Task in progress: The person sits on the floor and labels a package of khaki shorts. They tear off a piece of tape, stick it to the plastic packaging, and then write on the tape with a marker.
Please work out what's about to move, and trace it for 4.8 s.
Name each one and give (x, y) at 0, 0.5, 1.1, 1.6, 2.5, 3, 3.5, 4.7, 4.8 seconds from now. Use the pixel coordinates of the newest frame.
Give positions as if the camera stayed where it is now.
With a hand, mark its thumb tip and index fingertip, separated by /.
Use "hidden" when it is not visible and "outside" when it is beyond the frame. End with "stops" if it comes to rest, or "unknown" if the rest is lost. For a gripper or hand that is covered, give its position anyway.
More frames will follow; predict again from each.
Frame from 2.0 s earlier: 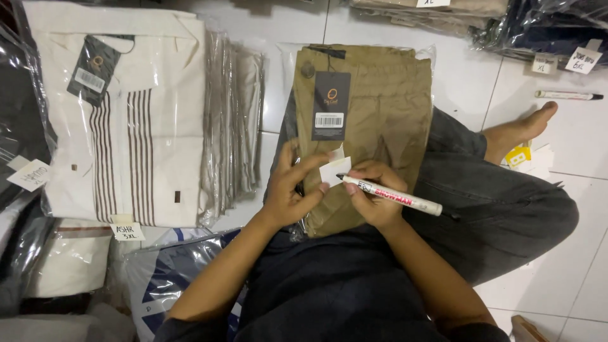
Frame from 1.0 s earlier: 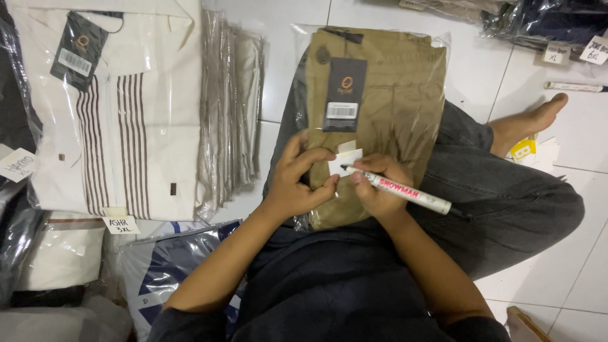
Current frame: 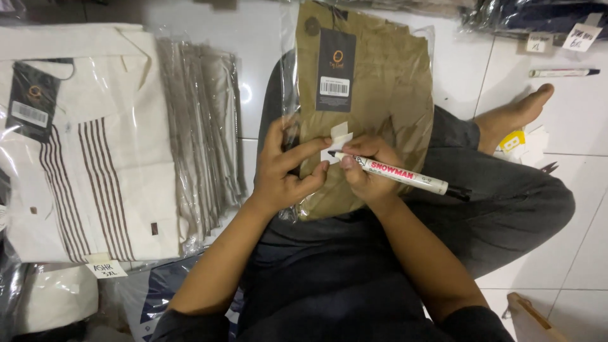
white Snowman marker with black cap: (398, 174) (390, 175) (387, 177) (391, 170) (389, 172) (393, 174) (392, 178) (401, 160) (403, 157)
right hand: (345, 156)/(350, 151) (335, 153)/(342, 148) (333, 156)/(343, 158) (335, 148)/(343, 150) (336, 147)/(342, 152) (342, 152)/(345, 161) (337, 151)/(345, 162) (349, 147)/(358, 158) (350, 147)/(362, 160)

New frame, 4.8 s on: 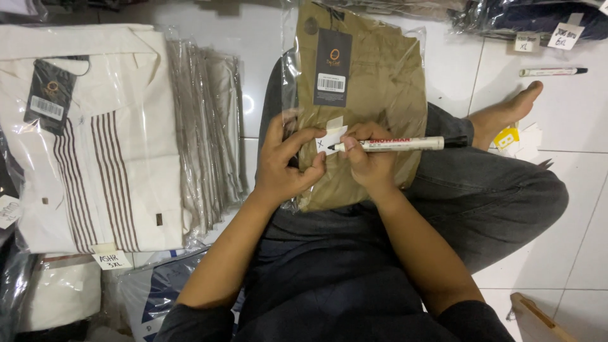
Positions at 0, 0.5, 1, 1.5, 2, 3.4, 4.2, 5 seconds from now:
white Snowman marker with black cap: (397, 145) (398, 144) (405, 144) (389, 165) (391, 158) stops
right hand: (346, 137)/(358, 150) (347, 133)/(350, 148) (351, 142)/(352, 133) (339, 149)/(350, 142) (337, 143)/(346, 145) (340, 140)/(347, 147) (343, 139)/(352, 151) (342, 139)/(352, 152)

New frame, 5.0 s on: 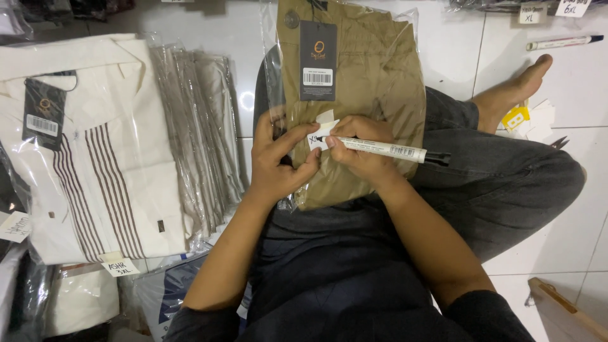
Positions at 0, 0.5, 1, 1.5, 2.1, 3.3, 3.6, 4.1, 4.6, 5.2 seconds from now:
right hand: (330, 132)/(341, 145) (329, 133)/(338, 142) (330, 132)/(342, 145) (330, 132)/(342, 145) (329, 130)/(340, 145) (324, 134)/(333, 144) (320, 140)/(330, 150) (323, 137)/(331, 146) (326, 131)/(334, 144) (322, 137)/(331, 144)

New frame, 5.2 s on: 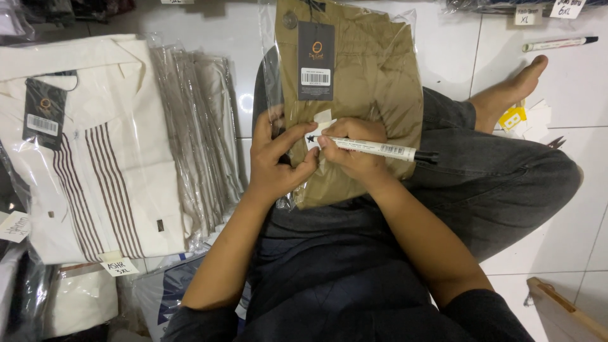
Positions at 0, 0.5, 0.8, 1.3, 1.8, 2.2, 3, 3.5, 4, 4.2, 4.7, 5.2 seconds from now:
white Snowman marker with black cap: (374, 148) (408, 145) (392, 154) (388, 147) (382, 148) (382, 149) (395, 146) (395, 150) (396, 151) (393, 149) (386, 150) (384, 149)
right hand: (322, 136)/(331, 143) (358, 130)/(355, 130) (335, 146)/(344, 134) (332, 136)/(341, 140) (331, 132)/(339, 143) (330, 132)/(338, 140) (340, 133)/(353, 143) (342, 135)/(349, 142) (342, 135)/(346, 138) (343, 134)/(346, 138) (334, 135)/(339, 140) (332, 133)/(343, 146)

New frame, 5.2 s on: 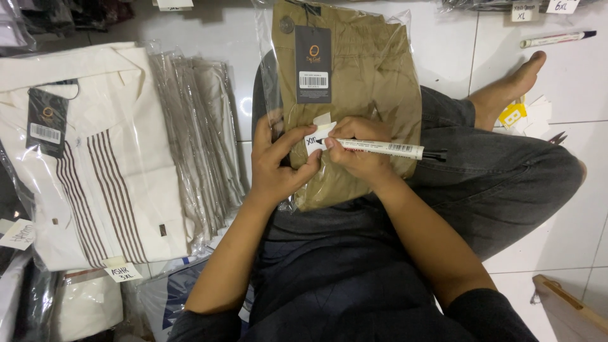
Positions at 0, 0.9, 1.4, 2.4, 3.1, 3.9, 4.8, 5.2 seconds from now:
white Snowman marker with black cap: (381, 147) (382, 147) (385, 145) (386, 146) (382, 145) (382, 144) (398, 157) (401, 153)
left hand: (318, 148)/(313, 131) (319, 147)/(314, 130) (319, 148)/(314, 131) (320, 149)/(314, 131) (320, 147)/(315, 130) (320, 148)/(315, 129) (329, 149)/(318, 130) (328, 148)/(328, 127)
right hand: (328, 133)/(339, 146) (329, 133)/(337, 142) (332, 135)/(341, 141) (332, 133)/(343, 143) (331, 132)/(341, 142) (330, 132)/(342, 143) (346, 138)/(352, 143) (350, 137)/(358, 145)

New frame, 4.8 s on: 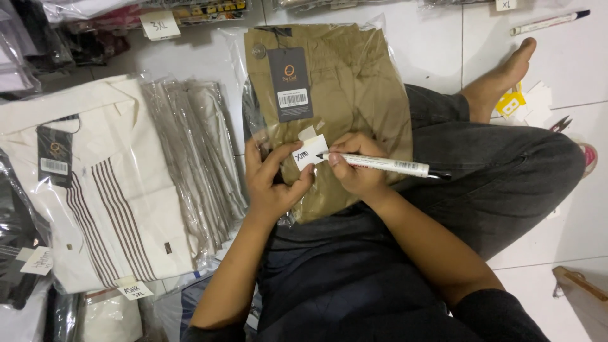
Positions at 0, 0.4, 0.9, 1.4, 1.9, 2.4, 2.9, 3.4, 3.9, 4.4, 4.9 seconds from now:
white Snowman marker with black cap: (384, 164) (386, 160) (381, 162) (376, 161) (370, 161) (370, 164) (370, 160) (367, 160) (368, 162) (368, 161) (374, 159)
right hand: (330, 150)/(338, 154) (335, 149)/(344, 155) (330, 151)/(341, 155) (324, 147)/(334, 152) (319, 145)/(327, 150) (321, 147)/(328, 156) (321, 145)/(329, 150) (318, 148)/(328, 153) (319, 146)/(329, 155) (318, 149)/(330, 155) (327, 145)/(333, 151)

